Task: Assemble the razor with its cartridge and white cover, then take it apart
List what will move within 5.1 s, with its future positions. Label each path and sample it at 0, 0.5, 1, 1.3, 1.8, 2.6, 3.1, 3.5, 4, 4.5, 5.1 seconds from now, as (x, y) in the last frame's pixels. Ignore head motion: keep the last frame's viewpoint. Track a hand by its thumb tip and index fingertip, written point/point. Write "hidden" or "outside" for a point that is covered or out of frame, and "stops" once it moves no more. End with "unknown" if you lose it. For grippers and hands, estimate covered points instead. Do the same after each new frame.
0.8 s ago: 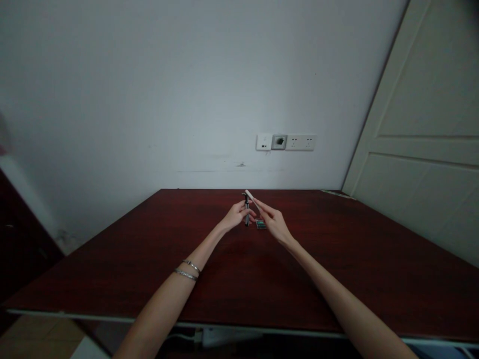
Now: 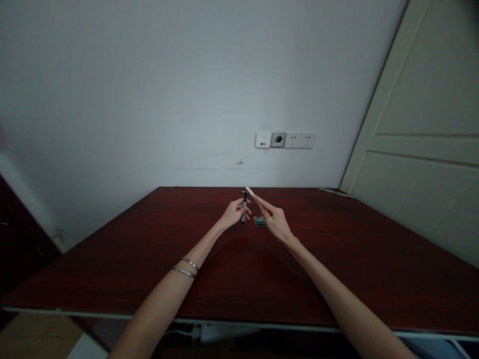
white toothbrush: (257, 201) (257, 201) (255, 202) (256, 203) (257, 204) (253, 203) (252, 206) (251, 208) (252, 219) (261, 212) (257, 215)
right hand: (260, 208)/(254, 198) (260, 207)/(254, 196) (259, 211)/(252, 198) (259, 209)/(254, 199) (256, 207)/(251, 209) (252, 204)/(249, 209) (251, 209)/(248, 213) (253, 211)/(250, 201) (261, 223)/(254, 207) (264, 221)/(258, 206) (265, 221)/(258, 207)

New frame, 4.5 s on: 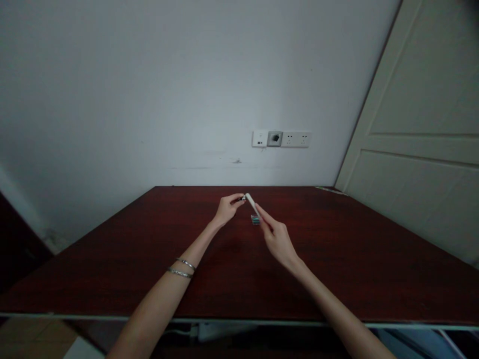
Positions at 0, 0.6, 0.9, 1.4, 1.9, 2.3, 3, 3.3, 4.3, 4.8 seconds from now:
black and silver razor handle: (239, 199) (241, 201) (243, 201) (241, 202) (241, 205) (242, 206) (244, 208) (245, 208) (242, 206) (239, 201)
white toothbrush: (257, 211) (252, 214) (252, 219) (260, 213) (256, 197) (258, 197) (263, 200) (260, 198) (253, 202) (260, 212)
left hand: (244, 202)/(245, 196) (244, 204)/(247, 199) (244, 204)/(247, 199) (245, 203)/(247, 199) (247, 204)/(246, 204) (247, 205)/(246, 206) (250, 208)/(249, 209) (250, 208)/(249, 208) (247, 205)/(248, 203) (243, 203)/(246, 200)
right hand: (260, 221)/(254, 205) (260, 220)/(253, 206) (261, 222)/(254, 208) (261, 222)/(256, 208) (260, 200)/(254, 190) (263, 203)/(257, 193) (266, 205)/(260, 195) (266, 205)/(260, 195) (259, 205)/(252, 196) (266, 217)/(258, 205)

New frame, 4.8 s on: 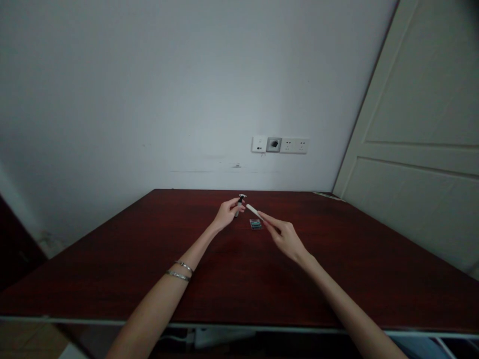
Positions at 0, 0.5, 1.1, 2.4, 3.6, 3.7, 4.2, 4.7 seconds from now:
white toothbrush: (260, 216) (264, 215) (265, 210) (257, 209) (263, 214) (250, 223) (261, 205) (263, 202)
right hand: (266, 222)/(258, 209) (267, 222)/(262, 209) (266, 220)/(261, 211) (259, 217)/(253, 210) (264, 226)/(259, 210) (260, 228)/(254, 212) (264, 215)/(259, 203) (266, 209)/(259, 197)

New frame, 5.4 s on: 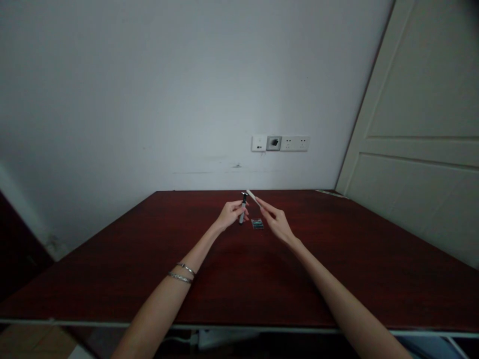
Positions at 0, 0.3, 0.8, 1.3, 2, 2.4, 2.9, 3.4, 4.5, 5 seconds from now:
black and silver razor handle: (243, 207) (243, 208) (241, 206) (241, 206) (241, 207) (232, 199) (235, 199) (240, 203) stops
white toothbrush: (259, 203) (260, 205) (256, 215) (253, 212) (250, 217) (270, 210) (254, 239) stops
left hand: (248, 208)/(248, 207) (247, 208)/(247, 207) (247, 206)/(247, 205) (246, 207)/(247, 204) (245, 208)/(247, 206) (237, 198)/(237, 196) (240, 198)/(239, 196) (244, 203)/(244, 200) (244, 206)/(245, 203) (245, 207)/(245, 203)
right hand: (262, 208)/(256, 198) (263, 209)/(258, 198) (257, 216)/(256, 203) (254, 217)/(252, 203) (254, 221)/(250, 205) (273, 213)/(268, 210) (256, 239)/(249, 236) (254, 237)/(247, 234) (257, 222)/(256, 223) (258, 218)/(257, 219)

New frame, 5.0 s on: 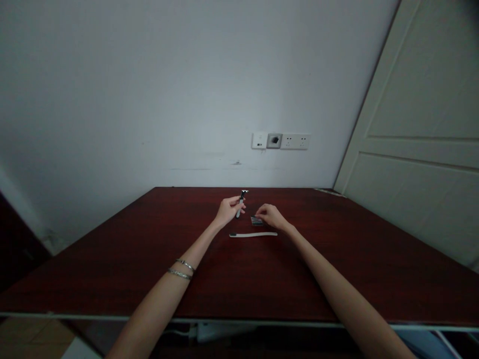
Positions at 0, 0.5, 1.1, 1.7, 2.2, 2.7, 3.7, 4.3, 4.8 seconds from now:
black and silver razor handle: (240, 203) (241, 202) (239, 201) (235, 199) (241, 208) (244, 211) stops
razor cartridge: (256, 217) (250, 206) (246, 204) (250, 198) (247, 198) (246, 199) (247, 201) stops
left hand: (245, 204)/(245, 200) (245, 204)/(246, 198) (244, 201)/(243, 196) (241, 199)/(239, 197) (245, 217)/(242, 212) (249, 220)/(247, 216) (252, 219)/(247, 224) stops
right hand: (257, 215)/(256, 216) (253, 206)/(252, 207) (250, 207)/(246, 204) (256, 199)/(253, 199) (253, 197)/(250, 197) (251, 199)/(248, 200) (252, 201)/(249, 202) (253, 202)/(249, 205) (254, 203)/(249, 206)

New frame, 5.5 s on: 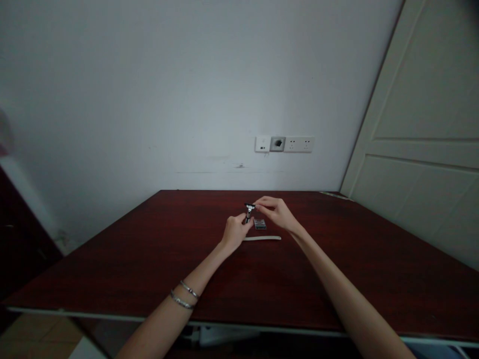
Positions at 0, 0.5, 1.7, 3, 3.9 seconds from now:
black and silver razor handle: (248, 215) (248, 216) (239, 204) (243, 219) (245, 227)
razor cartridge: (250, 204) (250, 205) (239, 189) (241, 210) hidden
razor cartridge: (235, 220) (235, 220) (235, 220) (235, 219) (254, 213)
left hand: (252, 219)/(250, 226) (252, 219)/(250, 226) (245, 201)/(245, 207) (234, 220)/(234, 222) (252, 215)/(251, 214)
right hand: (258, 207)/(251, 209) (258, 207)/(252, 209) (237, 216)/(240, 220) (241, 227)/(245, 225) (258, 211)/(257, 213)

